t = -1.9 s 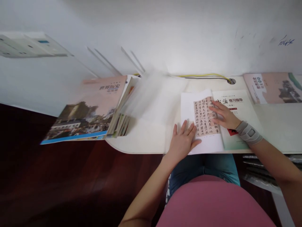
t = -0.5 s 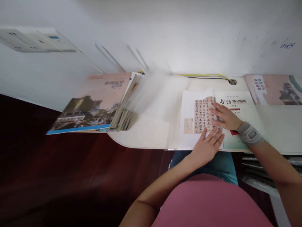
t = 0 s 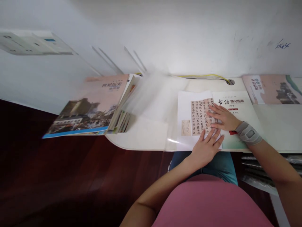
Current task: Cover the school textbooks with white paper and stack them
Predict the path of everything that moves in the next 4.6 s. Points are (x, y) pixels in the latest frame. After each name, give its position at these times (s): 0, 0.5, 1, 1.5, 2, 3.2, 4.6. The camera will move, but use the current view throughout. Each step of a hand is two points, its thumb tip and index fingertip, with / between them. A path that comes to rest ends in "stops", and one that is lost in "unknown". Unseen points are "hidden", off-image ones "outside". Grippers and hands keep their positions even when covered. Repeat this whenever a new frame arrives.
white and green calligraphy textbook in a clear cover: (218, 120) (217, 120) (216, 120) (217, 120) (216, 121) (217, 122) (217, 114)
left hand: (219, 149)/(223, 137) (212, 147)/(219, 138) (214, 148)/(220, 138) (206, 132)/(201, 117) (202, 134)/(198, 118) (161, 115)/(161, 123) (194, 95)/(189, 86)
right hand: (211, 125)/(205, 111) (211, 124)/(208, 106) (210, 125)/(207, 108) (212, 123)/(208, 108) (212, 122)/(211, 106) (203, 152)/(209, 131) (247, 103)/(249, 96)

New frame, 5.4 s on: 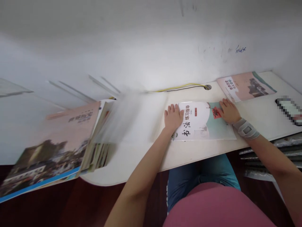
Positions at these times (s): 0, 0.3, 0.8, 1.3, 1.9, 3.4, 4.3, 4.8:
left hand: (182, 111)/(176, 105) (174, 113)/(168, 106) (192, 117)/(187, 107) (202, 126)/(201, 118) (202, 127)/(201, 119) (178, 115)/(177, 111) (170, 107)/(169, 104) (196, 111)/(190, 105)
right hand: (218, 109)/(219, 102) (226, 106)/(229, 99) (224, 96)/(224, 98) (222, 95)/(220, 96) unknown

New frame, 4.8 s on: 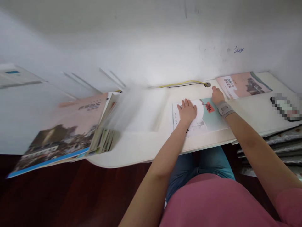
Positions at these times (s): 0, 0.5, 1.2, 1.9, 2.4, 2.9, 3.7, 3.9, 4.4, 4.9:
left hand: (195, 106)/(189, 101) (191, 106)/(189, 100) (190, 112)/(187, 105) (169, 105)/(164, 99) (173, 102)/(171, 99) (172, 101)/(169, 101) (173, 103)/(171, 104) (173, 104)/(170, 104) (196, 107)/(194, 101) (177, 103)/(175, 103)
right hand: (216, 93)/(212, 88) (197, 109)/(197, 102) (205, 109)/(203, 102) (210, 100)/(208, 96) (215, 96)/(213, 92) (217, 93)/(218, 94) (216, 94)/(217, 96) (215, 97)/(216, 97) (200, 110)/(199, 101) (209, 106)/(210, 99)

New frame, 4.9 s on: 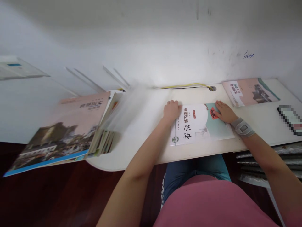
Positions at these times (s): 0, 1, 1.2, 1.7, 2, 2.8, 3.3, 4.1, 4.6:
white and green calligraphy textbook in a clear cover: (201, 123) (203, 116) (221, 98) (245, 91) (246, 91) (250, 91) stops
clear plastic book cover sheet: hidden hidden hidden hidden hidden (142, 113) (142, 113) (141, 112) (189, 112)
left hand: (181, 106)/(179, 105) (181, 118)/(178, 117) (200, 105)/(198, 103) (231, 93)/(230, 90) unknown
right hand: (214, 112)/(215, 104) (242, 110)/(242, 100) (260, 125)/(261, 119) (247, 130)/(245, 125) (246, 130)/(244, 126) (244, 107)/(244, 110) (218, 118)/(218, 117) (204, 125)/(206, 114) (239, 121)/(238, 112)

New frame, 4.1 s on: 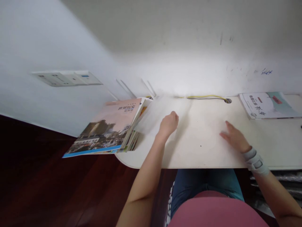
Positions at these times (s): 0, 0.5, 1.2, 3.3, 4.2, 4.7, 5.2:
pink history textbook with a blue stripe: (107, 126) (107, 126) (107, 126) (224, 122) (195, 131) stops
clear plastic book cover sheet: (164, 117) (209, 121) (211, 135) (206, 133) stops
left hand: (178, 117)/(179, 119) (178, 128)/(180, 124) (176, 138)/(173, 133) (198, 128)/(198, 127) (176, 138)/(173, 132) (177, 139)/(175, 132) (172, 141)/(176, 134)
right hand: (219, 135)/(222, 124) (257, 135)/(257, 125) (255, 153)/(251, 144) (238, 145)/(240, 140) (235, 145)/(234, 136) (210, 158)/(210, 144) (212, 156)/(213, 145)

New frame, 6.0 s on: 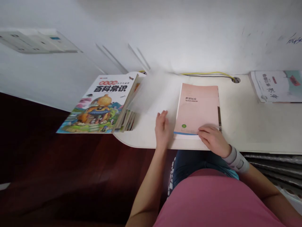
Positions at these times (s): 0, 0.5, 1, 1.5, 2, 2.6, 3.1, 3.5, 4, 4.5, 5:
pink history textbook with a blue stripe: (198, 110) (201, 111) (203, 111) (203, 112) (205, 111) (209, 114) (206, 114) (208, 111) (208, 114) stops
left hand: (165, 120)/(167, 112) (221, 125)/(215, 104) (235, 136)/(241, 132) (239, 141)/(240, 132) (242, 143)/(242, 131) (244, 158)/(244, 143) (239, 120)/(236, 104) (241, 120)/(239, 102) (237, 132)/(233, 113) (238, 132)/(235, 113) (242, 132)/(238, 112)
right hand: (200, 136)/(197, 136) (219, 133)/(213, 128) (247, 130)/(248, 122) (248, 130)/(244, 122) (248, 135)/(248, 123) (242, 136)/(242, 124) (247, 133)/(246, 123) (263, 130)/(258, 121) (259, 130)/(261, 121) (252, 133)/(259, 122) (252, 134)/(259, 122)

